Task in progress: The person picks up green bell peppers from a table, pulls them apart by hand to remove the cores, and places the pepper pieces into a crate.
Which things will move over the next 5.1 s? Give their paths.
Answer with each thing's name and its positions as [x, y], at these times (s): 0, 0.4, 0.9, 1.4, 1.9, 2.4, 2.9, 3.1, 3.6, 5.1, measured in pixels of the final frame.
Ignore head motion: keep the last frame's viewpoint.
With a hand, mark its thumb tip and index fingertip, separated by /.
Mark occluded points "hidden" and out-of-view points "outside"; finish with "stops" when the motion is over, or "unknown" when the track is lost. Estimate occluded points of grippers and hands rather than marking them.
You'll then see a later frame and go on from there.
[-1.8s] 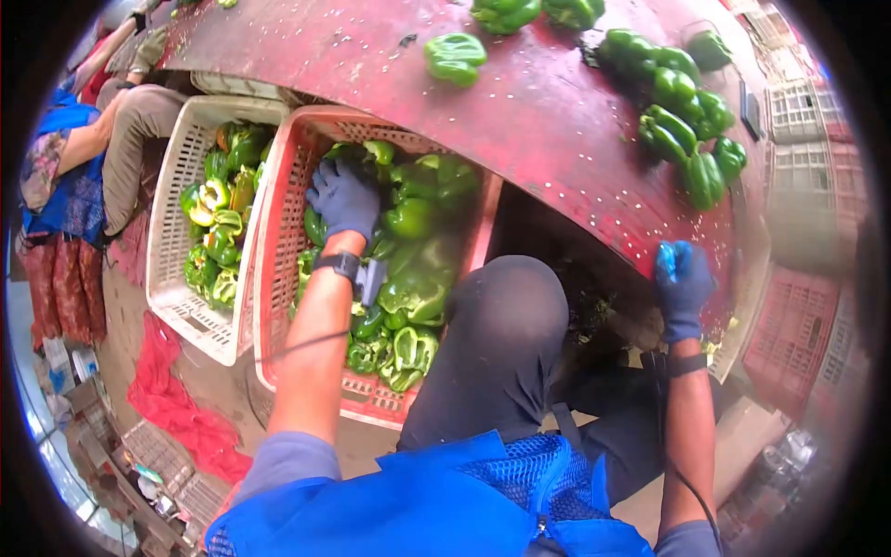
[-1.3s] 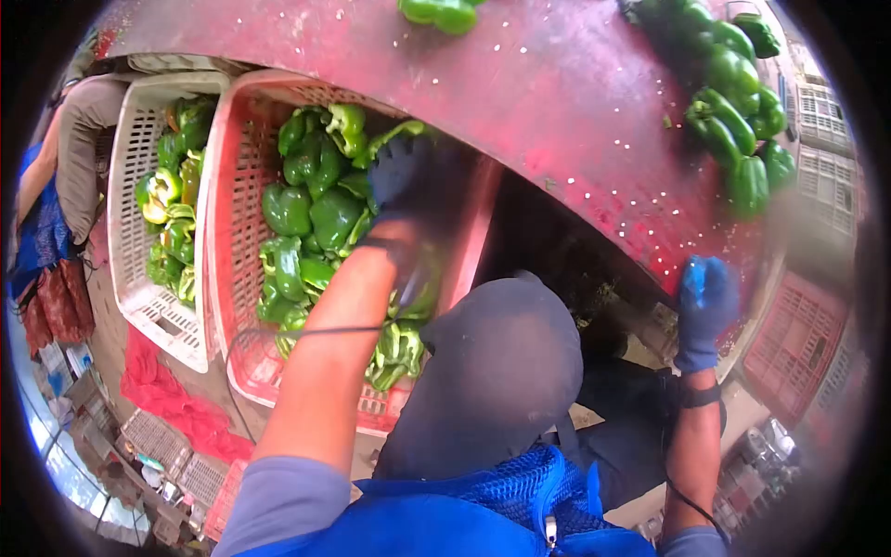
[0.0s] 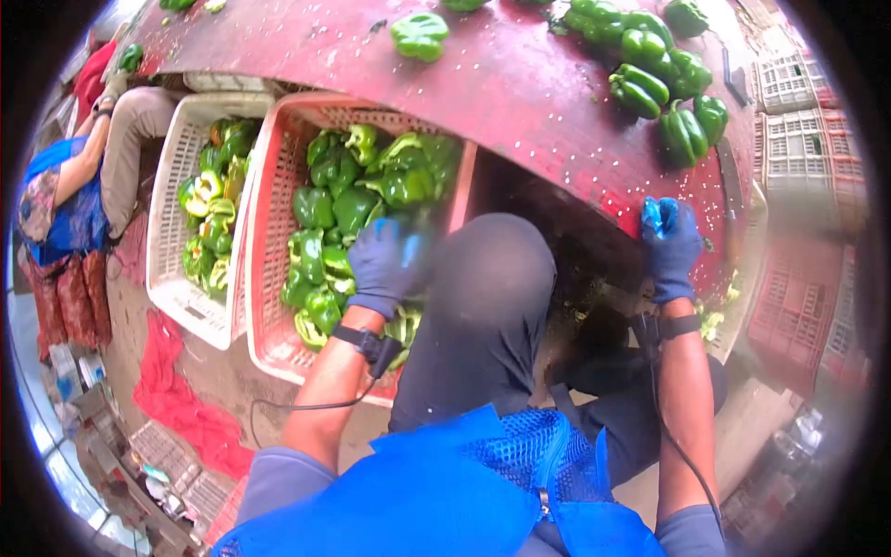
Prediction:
green bell pepper: [682, 136] [682, 136] [682, 136] [682, 136] [682, 136] [682, 136] [682, 136] [682, 136] [682, 136] [640, 183]
left hand: [416, 244]/[398, 224] [422, 279]/[410, 274] [336, 252]/[316, 257] [338, 228]/[327, 227] [310, 197]/[296, 203] [333, 183]/[324, 185] [399, 344]/[388, 338] [403, 336]/[397, 332] [392, 330]/[388, 321] [670, 184]/[654, 169]
right hand: [646, 202]/[658, 209] [646, 206]/[657, 212] [647, 204]/[658, 210] [652, 205]/[658, 209] [650, 204]/[660, 209] [652, 207]/[661, 207] [648, 205]/[657, 208] [648, 203]/[659, 211] [692, 175]/[711, 173] [671, 221]/[699, 188]

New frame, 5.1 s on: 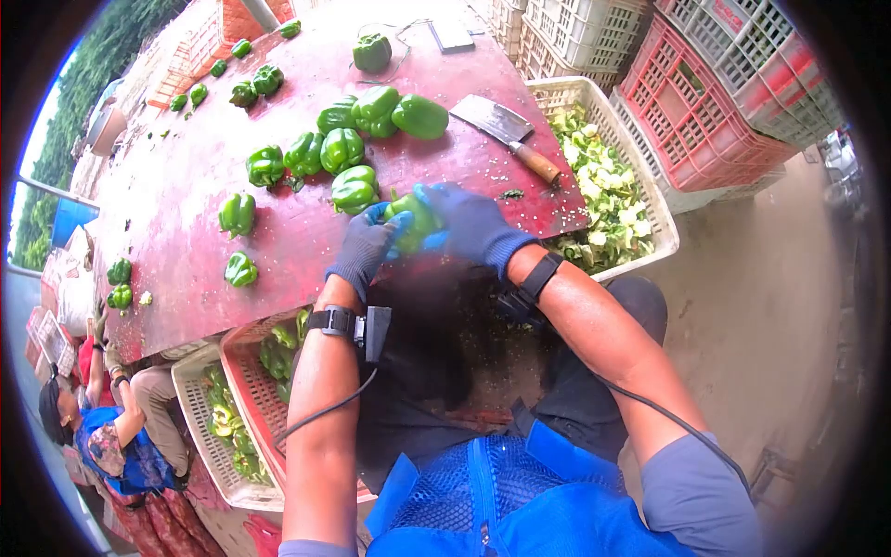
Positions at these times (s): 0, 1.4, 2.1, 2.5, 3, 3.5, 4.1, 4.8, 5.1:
green bell pepper: [412, 223] [470, 202] [440, 240] [448, 261] [451, 266] [453, 268] [402, 244] [380, 234] [379, 232]
left hand: [406, 212]/[400, 210] [395, 206]/[373, 203] [432, 225]/[422, 222] [444, 236]/[435, 235] [444, 232]/[446, 234] [442, 245]/[442, 242] [375, 222]/[391, 211] [334, 221]/[333, 181] [364, 227]/[362, 195]
right hand: [427, 234]/[428, 186] [473, 223]/[462, 207] [446, 242]/[446, 200] [451, 254]/[453, 227] [456, 255]/[457, 234] [455, 244]/[461, 236] [528, 143]/[528, 134] [358, 225]/[364, 205] [377, 226]/[387, 215]

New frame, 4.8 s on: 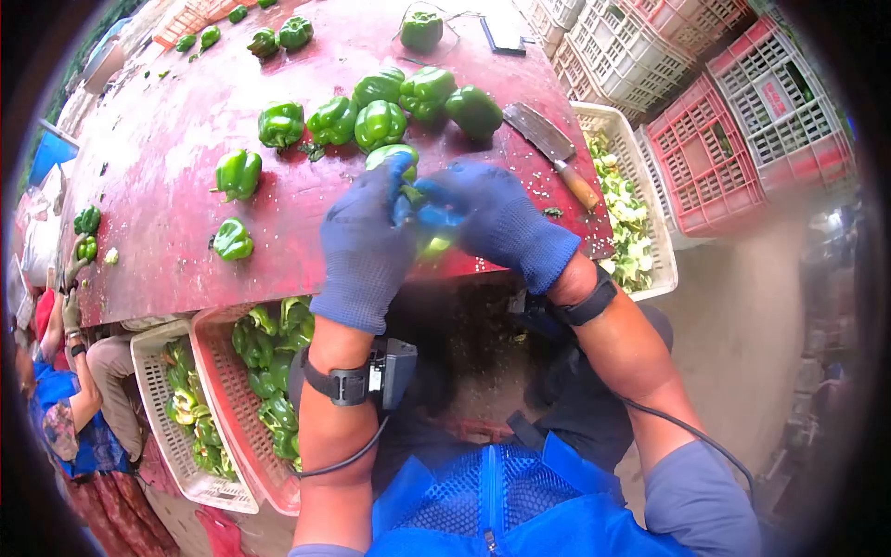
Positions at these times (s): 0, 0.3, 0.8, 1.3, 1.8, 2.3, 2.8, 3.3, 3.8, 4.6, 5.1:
green bell pepper: [425, 230] [419, 227] [411, 223] [405, 233] [459, 229] [481, 254] [484, 256] [490, 259] [420, 286] hidden hidden
green bell pepper: [391, 160] [391, 160] [391, 160] [391, 160] [391, 160] [391, 160] [391, 160] [391, 160] [391, 160] [391, 160] [423, 202]
left hand: [394, 207]/[406, 159] [423, 221]/[429, 183] [341, 192]/[339, 165] [355, 196]/[348, 178] [438, 204]/[435, 198] [472, 229]/[464, 235] [491, 227]/[470, 235] [479, 242]/[474, 234] [400, 281]/[413, 263] [362, 201]/[330, 184] [418, 193]/[399, 207]
right hand: [421, 217]/[428, 195] [437, 222]/[447, 212] [440, 206]/[452, 185] [421, 226]/[419, 198] [467, 224]/[484, 194] [487, 233]/[493, 210] [482, 231]/[493, 220] [501, 232]/[501, 229] [615, 202]/[623, 190] [500, 196]/[511, 175] [457, 200]/[465, 186]

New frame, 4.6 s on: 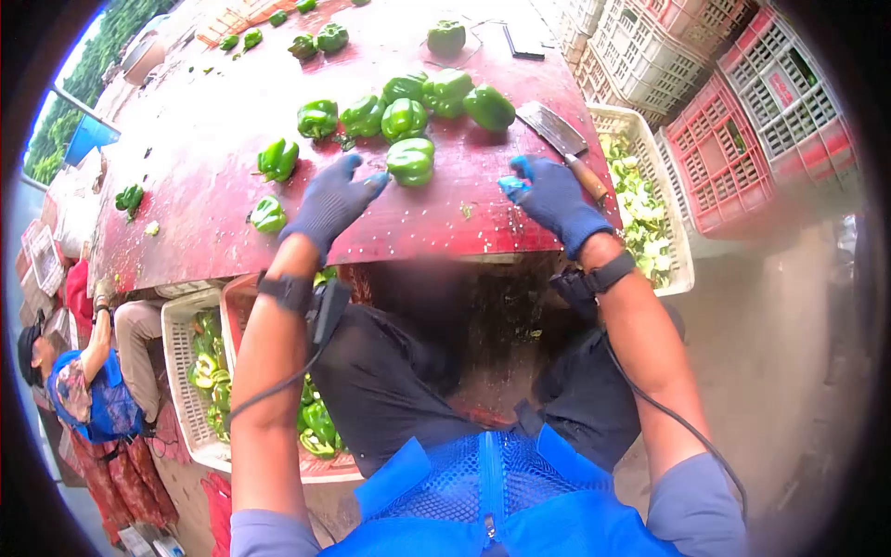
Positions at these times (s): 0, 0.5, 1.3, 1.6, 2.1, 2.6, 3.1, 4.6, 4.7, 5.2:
green bell pepper: [409, 162] [439, 186] [476, 257] [469, 249] [468, 249] [476, 251] [518, 248] [538, 204] [535, 207] [514, 211]
left hand: [380, 179]/[355, 166] [434, 178]/[418, 192] [463, 218]/[499, 240] [476, 231]/[504, 218] [502, 259]/[491, 219] [494, 261]/[501, 247] [498, 238]/[528, 244] [459, 206]/[416, 178] [499, 222]/[470, 183] [517, 236]/[498, 211]
right hand: [506, 181]/[519, 164] [467, 184]/[478, 174] [464, 223]/[477, 214] [460, 220]/[470, 215] [458, 215]/[468, 212] [467, 250]/[480, 219] [500, 255]/[503, 225] [539, 171]/[530, 162] [535, 175]/[527, 168] [528, 187]/[515, 185]

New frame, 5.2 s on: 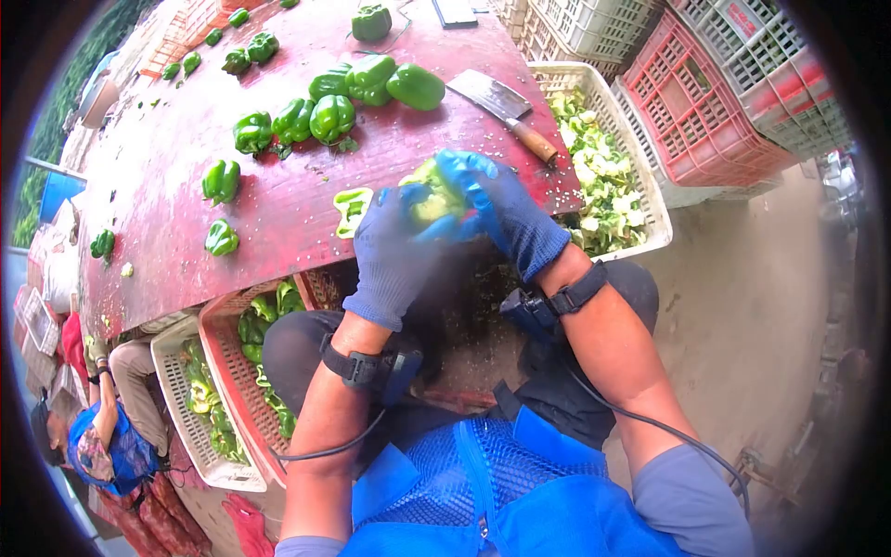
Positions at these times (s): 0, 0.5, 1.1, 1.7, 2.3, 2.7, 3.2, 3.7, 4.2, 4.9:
green bell pepper: [434, 194] [420, 214] [423, 214] [416, 216] [417, 232] [422, 234] [416, 241] [403, 254] [360, 220] [222, 287]
left hand: [446, 218]/[421, 196] [399, 194]/[391, 183] [423, 208]/[412, 207] [419, 213]/[413, 202] [408, 225]/[412, 209] [422, 226]/[415, 216] [415, 232]/[419, 214] [402, 243]/[410, 225] [354, 214]/[357, 181] [222, 286]/[218, 269]
right hand: [448, 164]/[438, 164] [431, 204]/[423, 198] [429, 228]/[450, 205] [428, 220]/[442, 212] [444, 216]/[440, 214] [438, 239]/[446, 232] [447, 239]/[443, 227] [484, 231]/[485, 213] [601, 174]/[613, 161] [595, 164]/[609, 166]

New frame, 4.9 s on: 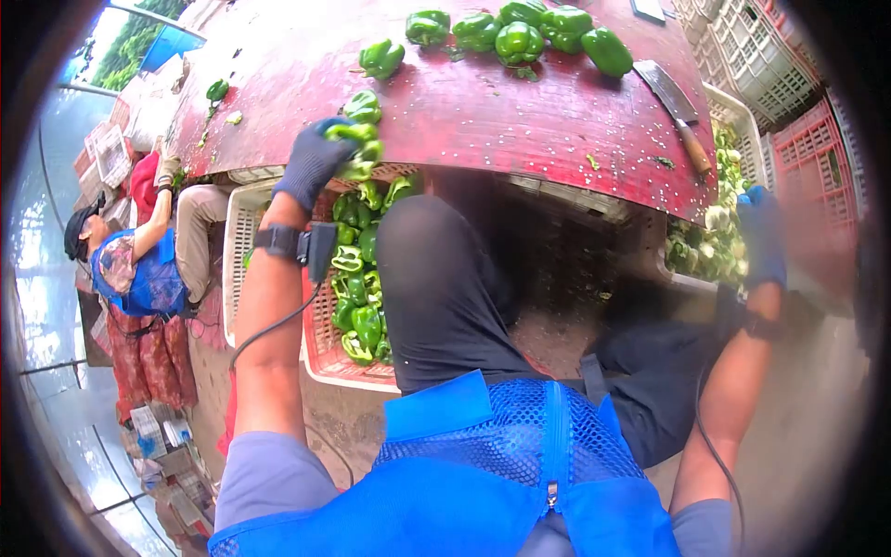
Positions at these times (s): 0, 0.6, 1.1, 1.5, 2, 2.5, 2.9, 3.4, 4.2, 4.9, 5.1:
green bell pepper: [607, 52] [607, 52] [598, 41] [595, 133] [577, 155] hidden hidden hidden hidden [601, 180] [601, 179]
left hand: [356, 145]/[357, 130] [424, 71]/[420, 58] [590, 122]/[577, 105] [560, 106]/[556, 103] [564, 128]/[586, 173] [604, 193]/[603, 166] [603, 192]/[597, 172] [594, 175]/[601, 167] [555, 148]/[590, 144] [596, 158]/[621, 160] [597, 159]/[623, 163]
right hand: [738, 196]/[748, 205] [650, 103]/[676, 88] [591, 57]/[611, 38] [594, 146]/[607, 121] [564, 151]/[586, 144] [556, 152]/[573, 148] [555, 178]/[569, 162] [551, 167]/[564, 157] [548, 159]/[569, 144] [585, 195]/[596, 154] [586, 190]/[602, 152]

